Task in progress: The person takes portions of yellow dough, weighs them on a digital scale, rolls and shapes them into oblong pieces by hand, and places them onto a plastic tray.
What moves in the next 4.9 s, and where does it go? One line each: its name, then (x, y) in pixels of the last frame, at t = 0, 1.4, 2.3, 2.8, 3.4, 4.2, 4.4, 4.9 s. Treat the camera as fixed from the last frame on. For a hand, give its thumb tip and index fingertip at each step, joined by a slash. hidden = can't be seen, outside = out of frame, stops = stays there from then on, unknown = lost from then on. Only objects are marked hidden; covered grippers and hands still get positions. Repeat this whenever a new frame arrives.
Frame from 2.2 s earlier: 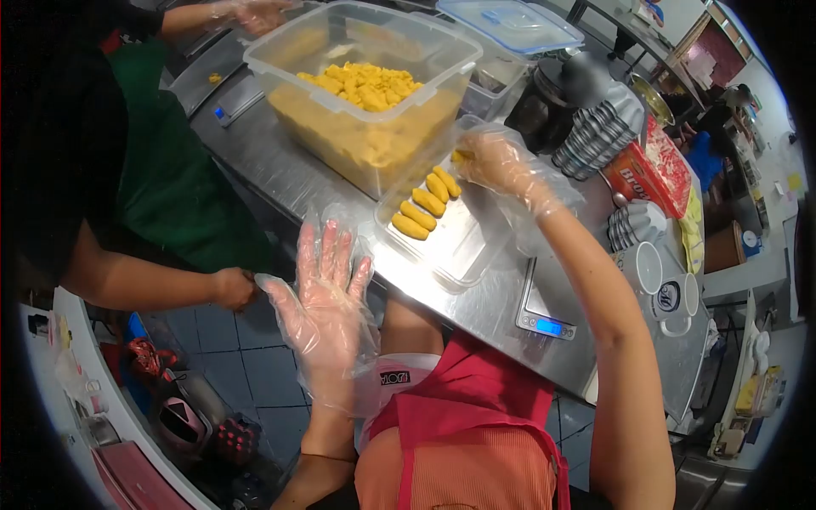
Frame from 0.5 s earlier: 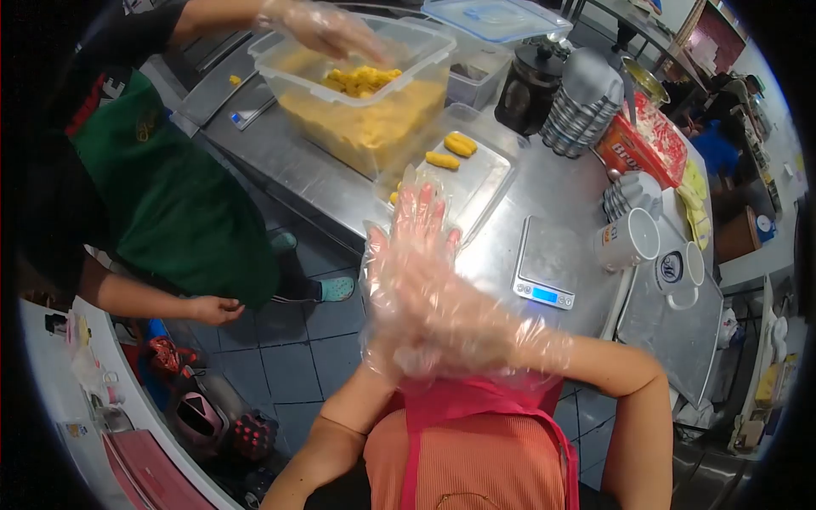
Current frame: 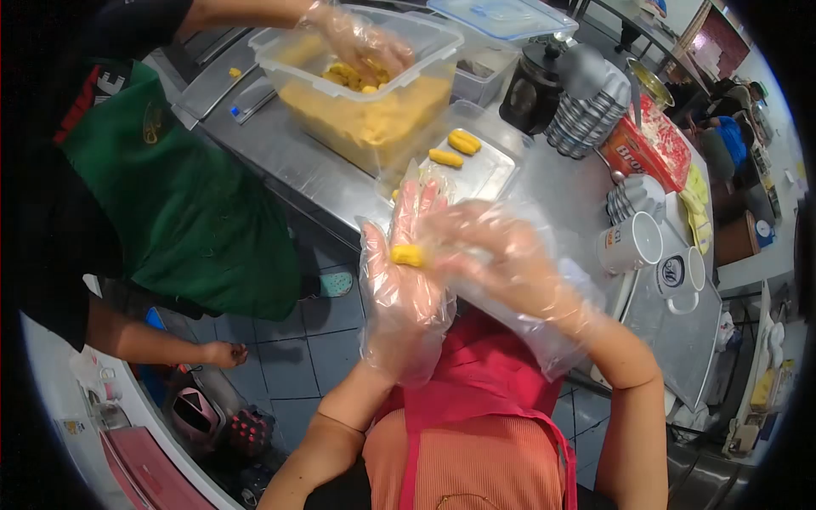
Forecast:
oblong yellow dough piece: (408, 255) (438, 168) stops
oblong yellow dough piece: hidden hidden hidden hidden (354, 16) (600, 254) (577, 264) (585, 270)
oblong yellow dough piece: hidden hidden hidden hidden (351, 9) (495, 252) (477, 255) (489, 257)
left hand: (360, 222)/(414, 186) (254, 238)/(284, 201) (276, 234)/(304, 210) (282, 229)/(308, 207) (319, 213)/(369, 187) (472, 233)/(503, 221) (458, 233)/(483, 226) (470, 241)/(503, 233)
right hand: (452, 256)/(438, 216) (403, 23)/(391, 17) (379, 93)/(381, 94) (378, 90)/(372, 88) (368, 10)/outside (594, 267)/(591, 241) (573, 265)/(570, 242) (641, 272)/(640, 252)

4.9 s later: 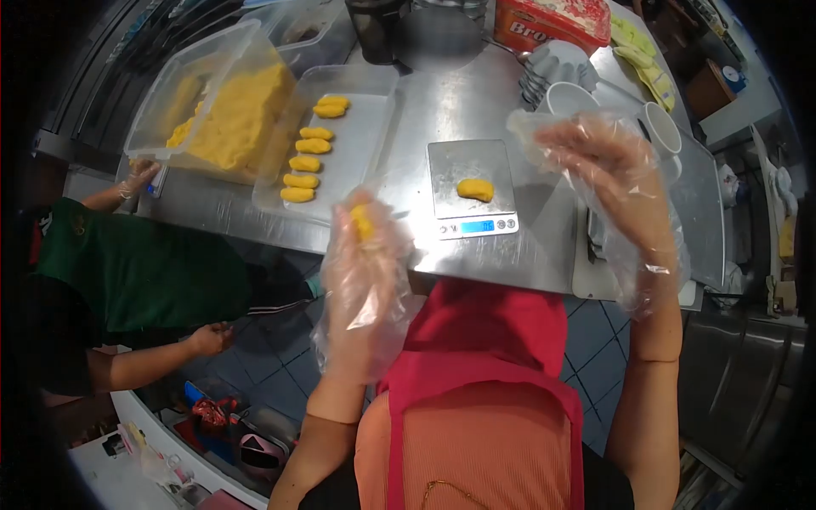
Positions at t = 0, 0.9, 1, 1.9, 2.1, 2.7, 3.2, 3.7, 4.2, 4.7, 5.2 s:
oblong yellow dough piece: (474, 190) hidden hidden (473, 189) (542, 166) (547, 144) (506, 142) (350, 180) (324, 213) (329, 227) (300, 249)
oblong yellow dough piece: (362, 222) hidden hidden (430, 143) (467, 169) (461, 175) stops
left hand: (328, 218)/(361, 191) (450, 205)/(462, 175) (448, 201)/(462, 175) (418, 144)/(430, 127) (460, 153)/(468, 143) (393, 149)/(421, 125) (410, 172)/(431, 140) (300, 164)/(339, 127) (258, 222)/(305, 163) (254, 206)/(316, 146) (293, 260)/(318, 211)
right hand: (560, 160)/(547, 134) (472, 197)/(458, 173) (469, 195)/(452, 170) (479, 201)/(476, 176) (543, 187)/(545, 155) (554, 170)/(551, 132) (512, 168)/(508, 127) (371, 194)/(350, 159) (344, 270)/(313, 197) (335, 285)/(320, 207) (325, 288)/(284, 246)

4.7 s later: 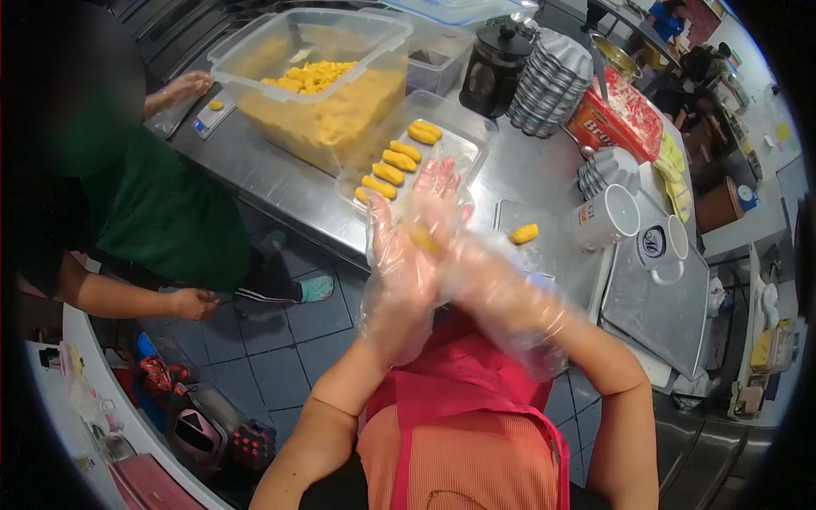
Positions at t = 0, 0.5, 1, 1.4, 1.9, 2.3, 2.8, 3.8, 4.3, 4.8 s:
oblong yellow dough piece: (425, 240) (390, 249) (326, 160) (428, 100) (428, 128) stops
oblong yellow dough piece: (524, 233) (524, 233) (524, 233) (524, 233) (524, 233) (523, 235) (506, 239) (472, 260) (468, 254) hidden
left hand: (369, 191)/(439, 165) (410, 256)/(424, 222) (246, 228)/(279, 178) (200, 262)/(229, 211) (213, 251)/(240, 208) (371, 224)/(385, 204) (496, 232)/(509, 213) (446, 219)/(496, 205) (433, 219)/(493, 206) unknown
right hand: (444, 290)/(435, 220) (421, 291)/(396, 241) (314, 181)/(298, 149) (425, 102)/(426, 85) (464, 101)/(454, 92) (540, 236)/(534, 220) (538, 259)/(535, 236) (479, 301)/(481, 237) (496, 293)/(507, 220) (464, 343)/(453, 283)

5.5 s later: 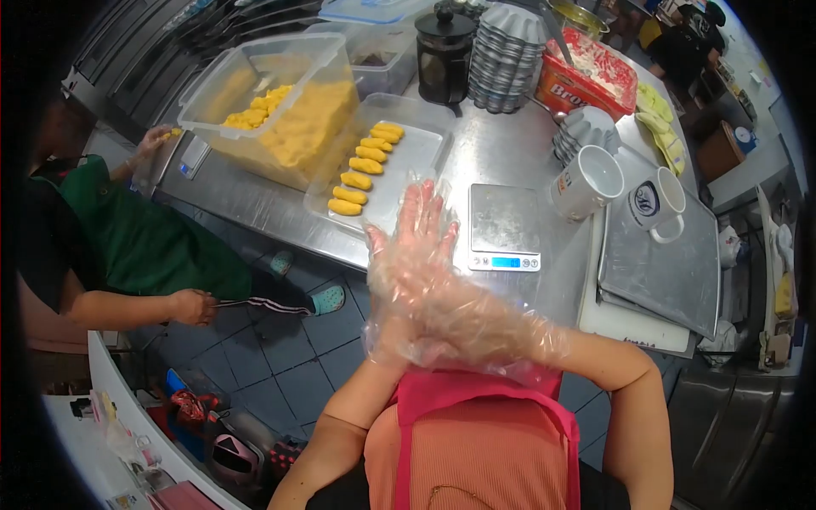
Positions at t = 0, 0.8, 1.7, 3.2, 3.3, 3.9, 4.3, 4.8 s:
oblong yellow dough piece: hidden (372, 184) (380, 222) stops
handful of crumbly yellow dough: hidden hidden hidden (248, 69) (261, 68) (484, 157) (539, 168) (601, 222)
oblong yellow dough piece: hidden hidden hidden hidden hidden (466, 196) (480, 204) (496, 206)
right hand: (422, 341)/(389, 292) (372, 193)/(373, 179) (286, 121)/(292, 118) (240, 88)/(249, 82) (255, 84)/(257, 73) (477, 178)/(473, 154) (524, 185)/(518, 165) (594, 232)/(588, 210)

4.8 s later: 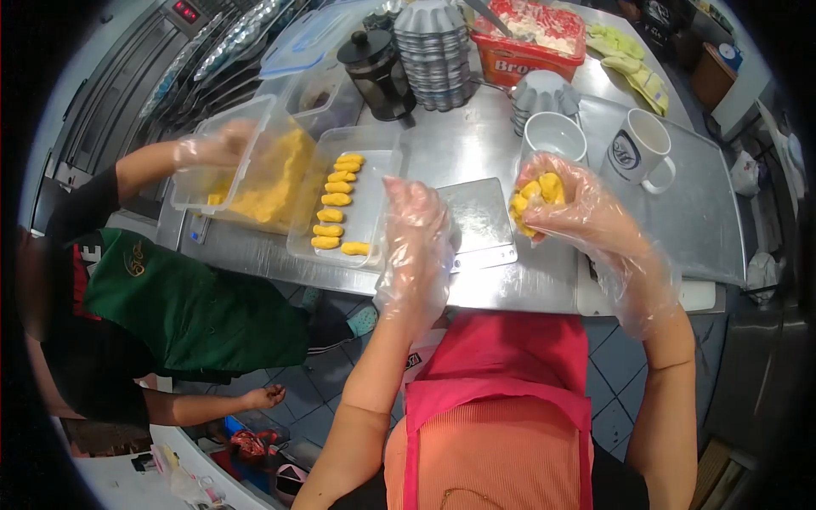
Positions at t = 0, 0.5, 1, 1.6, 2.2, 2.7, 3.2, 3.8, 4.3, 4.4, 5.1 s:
handful of crumbly yellow dough: (537, 200) (569, 194) (556, 195) (567, 203) (567, 210) (358, 138) hidden hidden hidden hidden hidden
oblong yellow dough piece: (443, 210) (459, 208) (459, 208) (459, 207) (413, 216) (397, 275) (330, 292) (322, 290) (351, 267) (338, 271) (311, 267)
small yellow dough scrap: hidden hidden hidden hidden hidden hidden hidden hidden (339, 209) (245, 147) hidden
left hand: (395, 183)/(430, 203) (416, 167)/(452, 153) (393, 176)/(408, 167) (465, 218)/(464, 186) (405, 213)/(416, 198) (400, 276)/(420, 262) (319, 295)/(351, 279) (315, 277)/(340, 261) (340, 253)/(365, 245) (328, 260)/(351, 251) (296, 260)/(313, 237)
right hand: (525, 214)/(522, 190) (560, 200)/(557, 180) (549, 198)/(545, 176) (558, 209)/(555, 186) (559, 221)/(560, 198) (349, 157)/(354, 132) (231, 154)/(217, 140) (338, 277)/(326, 268) (342, 211)/(343, 206) (245, 155)/(250, 136) (312, 167)/(302, 156)

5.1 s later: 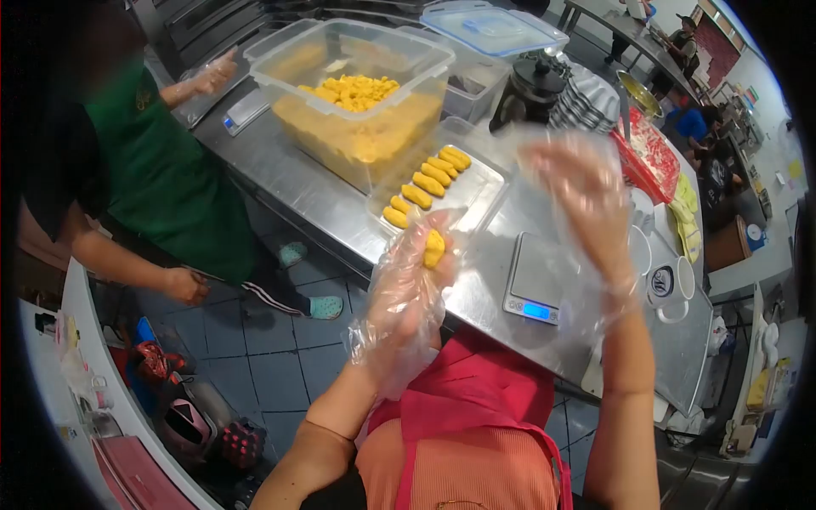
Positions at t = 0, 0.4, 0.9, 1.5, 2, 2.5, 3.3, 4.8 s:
oblong yellow dough piece: (433, 249) (515, 250) (490, 268) (496, 270) (531, 252) (517, 260) (495, 270) hidden
left hand: (419, 231)/(438, 217) (468, 239)/(501, 213) (457, 225)/(502, 208) (434, 227)/(493, 196) (465, 247)/(497, 211) (484, 250)/(502, 221) (481, 246)/(501, 254) (487, 231)/(529, 207)
right hand: (539, 170)/(527, 150) (513, 261)/(513, 232) (504, 289)/(513, 245) (509, 304)/(501, 262) (528, 273)/(532, 241) (494, 308)/(494, 272) (577, 272)/(588, 238) (473, 337)/(488, 271)

